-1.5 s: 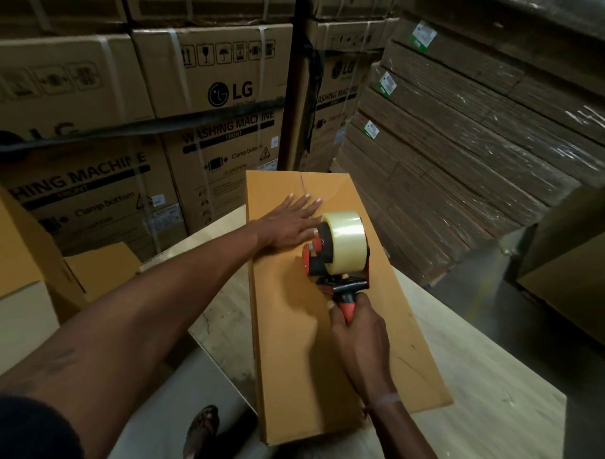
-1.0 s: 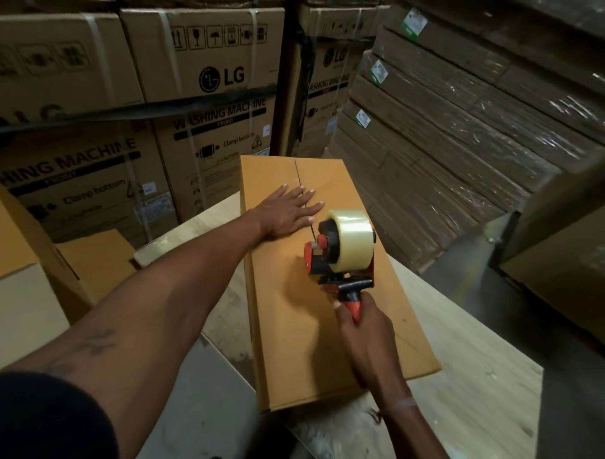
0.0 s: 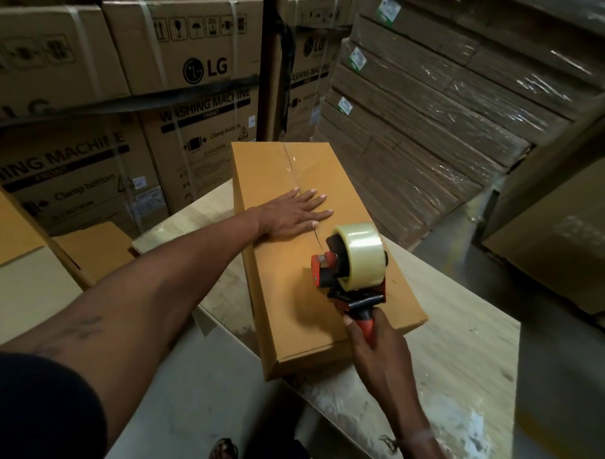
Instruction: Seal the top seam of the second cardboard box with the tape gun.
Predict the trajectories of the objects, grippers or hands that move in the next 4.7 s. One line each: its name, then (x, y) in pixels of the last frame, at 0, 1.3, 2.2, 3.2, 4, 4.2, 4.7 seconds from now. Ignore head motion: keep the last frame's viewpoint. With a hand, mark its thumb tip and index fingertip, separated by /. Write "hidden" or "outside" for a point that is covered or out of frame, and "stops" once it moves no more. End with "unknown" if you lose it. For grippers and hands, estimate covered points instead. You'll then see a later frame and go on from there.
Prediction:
red and black tape gun: (352, 275) (344, 272) (349, 340) (343, 323) (405, 324) (425, 289) (408, 212)
long orange-brown cardboard box: (310, 244) (296, 215) (298, 215) (296, 210) (299, 214) (296, 214) (293, 216)
left hand: (317, 222)/(331, 208) (322, 245)/(339, 234) (328, 249)/(347, 238) (359, 265)/(379, 256) (356, 280)/(373, 247) (337, 281)/(365, 247) (313, 300)/(361, 253)
right hand: (347, 315)/(353, 314) (336, 317)/(337, 316) (335, 383)/(335, 376) (339, 360)/(339, 371) (370, 345)/(366, 355) (390, 303)/(385, 322) (378, 241)/(376, 236)

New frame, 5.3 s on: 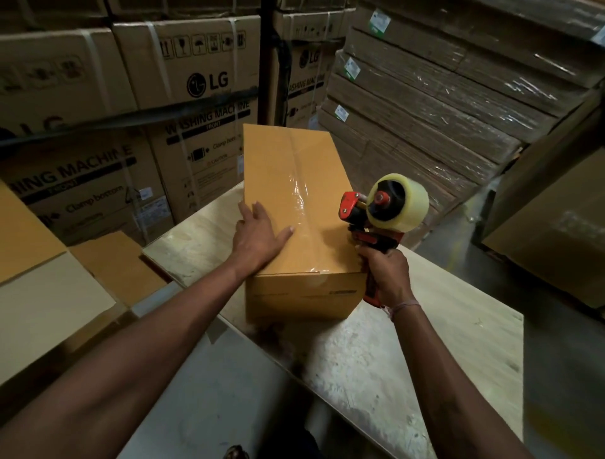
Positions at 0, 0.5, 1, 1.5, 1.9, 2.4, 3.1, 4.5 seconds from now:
red and black tape gun: (380, 218) (370, 278) (378, 247) (310, 206) (300, 204) (300, 209) (311, 232) (295, 218)
long orange-brown cardboard box: (301, 218) (351, 243) (358, 240) (359, 239) (359, 239) (359, 239) (359, 239) (352, 233)
left hand: (294, 226)/(256, 201) (330, 229)/(324, 193) (312, 213)/(301, 192) (276, 193)/(286, 208) (267, 218)/(273, 213) (266, 207)/(266, 206) (265, 212)/(265, 214) (268, 207)/(268, 208)
right hand: (360, 249)/(359, 254) (348, 315)/(361, 326) (360, 284)/(371, 294) (306, 244)/(317, 252) (301, 241)/(307, 243) (305, 250)/(313, 252) (318, 272)/(327, 273) (300, 255)/(305, 258)

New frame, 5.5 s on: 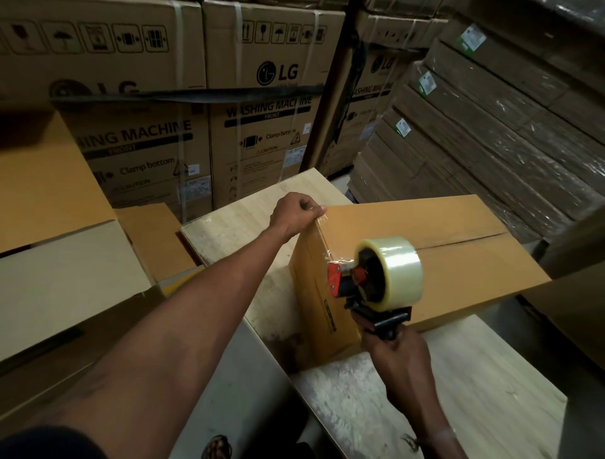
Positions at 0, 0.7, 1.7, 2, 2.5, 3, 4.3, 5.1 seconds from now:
red and black tape gun: (375, 288) (347, 258) (364, 331) (361, 371) (350, 355) (349, 352) (388, 355) (407, 246)
long orange-brown cardboard box: (408, 267) (402, 252) (402, 253) stops
left hand: (326, 208)/(317, 216) (322, 194)/(312, 194) (321, 194)/(311, 190) (320, 194)/(311, 191) (321, 195)/(311, 187) (385, 286)/(403, 257) (384, 267)/(400, 243) (320, 240)/(307, 217)
right hand: (360, 326)/(369, 342) (337, 299)/(349, 315) (349, 372)/(352, 387) (343, 415)/(352, 432) (331, 388)/(330, 405) (326, 392)/(326, 407) (358, 369)/(368, 382) (364, 264)/(364, 276)

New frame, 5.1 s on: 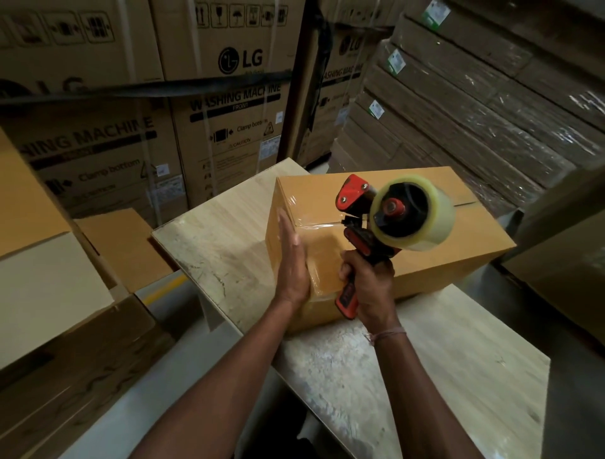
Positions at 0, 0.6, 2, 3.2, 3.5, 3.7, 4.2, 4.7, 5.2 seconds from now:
red and black tape gun: (386, 230) (385, 225) (409, 211) (388, 275) (432, 226) (433, 185) (414, 164) (409, 164) (425, 188)
long orange-brown cardboard box: (383, 241) (385, 239) (382, 244) (284, 304) (288, 303) stops
left hand: (297, 232)/(281, 210) (299, 198)/(276, 182) (351, 187)/(340, 153) (297, 224)/(273, 214) (327, 207)/(344, 187) (374, 162)/(376, 173) (373, 161)/(374, 168) (367, 162)/(365, 160) (371, 175)/(365, 169)
right hand: (345, 253)/(345, 265) (345, 253)/(347, 266) (377, 241)/(375, 239) (348, 297)/(348, 309) (398, 254)/(397, 257) (409, 219)/(410, 223) (395, 191)/(395, 190) (394, 191)/(396, 190) (417, 223)/(421, 231)

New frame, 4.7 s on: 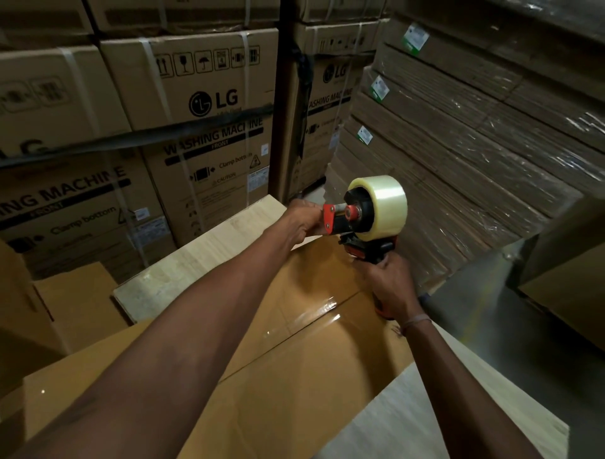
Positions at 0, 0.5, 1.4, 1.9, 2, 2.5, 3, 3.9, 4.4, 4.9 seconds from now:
red and black tape gun: (366, 222) (390, 247) (382, 244) (339, 241) (337, 242) (344, 252) (371, 284) (398, 309) (419, 335) (442, 378)
long orange-brown cardboard box: (251, 369) (251, 369) (247, 369) (210, 382) (209, 383) (212, 383) (211, 377) (208, 367) stops
left hand: (329, 213)/(327, 211) (335, 226)/(327, 221) (345, 227)/(328, 238) (304, 225)/(292, 235) (303, 226)/(291, 234) (304, 227)/(293, 233) (304, 227)/(294, 235) (310, 236)/(297, 235) stops
right hand: (350, 254)/(354, 252) (381, 288)/(387, 296) (375, 282)/(382, 294) (339, 285)/(342, 285) (338, 284)/(342, 283) (351, 293)/(351, 292) (385, 336)/(392, 337) (400, 359)/(401, 354) (418, 377)/(409, 370) (444, 422)/(442, 421)

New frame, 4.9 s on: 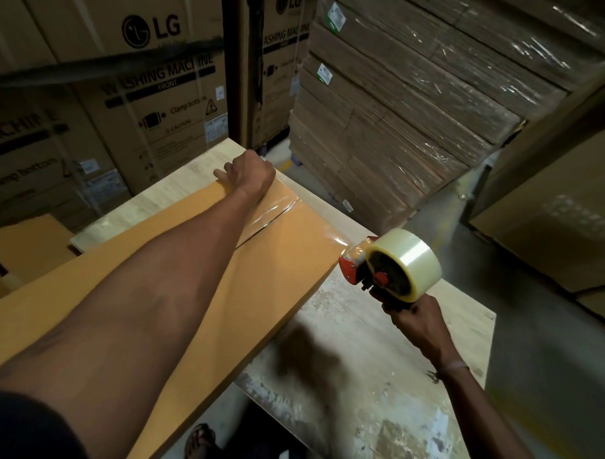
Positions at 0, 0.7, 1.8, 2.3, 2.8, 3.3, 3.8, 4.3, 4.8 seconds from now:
red and black tape gun: (390, 272) (385, 281) (373, 275) (367, 280) (386, 283) (386, 206) (381, 201) (386, 202) (402, 233)
long orange-brown cardboard box: (184, 295) (187, 298) (190, 295) (192, 294) (191, 292) (195, 293) (195, 292) (196, 286) (190, 288)
left hand: (265, 161)/(258, 165) (264, 160)/(258, 165) (267, 160)/(250, 161) (266, 160)/(250, 161) (266, 162)/(253, 166) (260, 153)/(246, 160) (287, 173)/(268, 186) (327, 218)/(316, 220) (341, 251)/(339, 237)
right hand: (390, 303)/(391, 307) (382, 311)/(377, 306) (378, 299)/(372, 294) (387, 310)/(386, 302) (384, 308)/(391, 315) (353, 237)/(349, 227) (344, 233)/(342, 233) (345, 230)/(346, 233) (362, 252)/(362, 254)

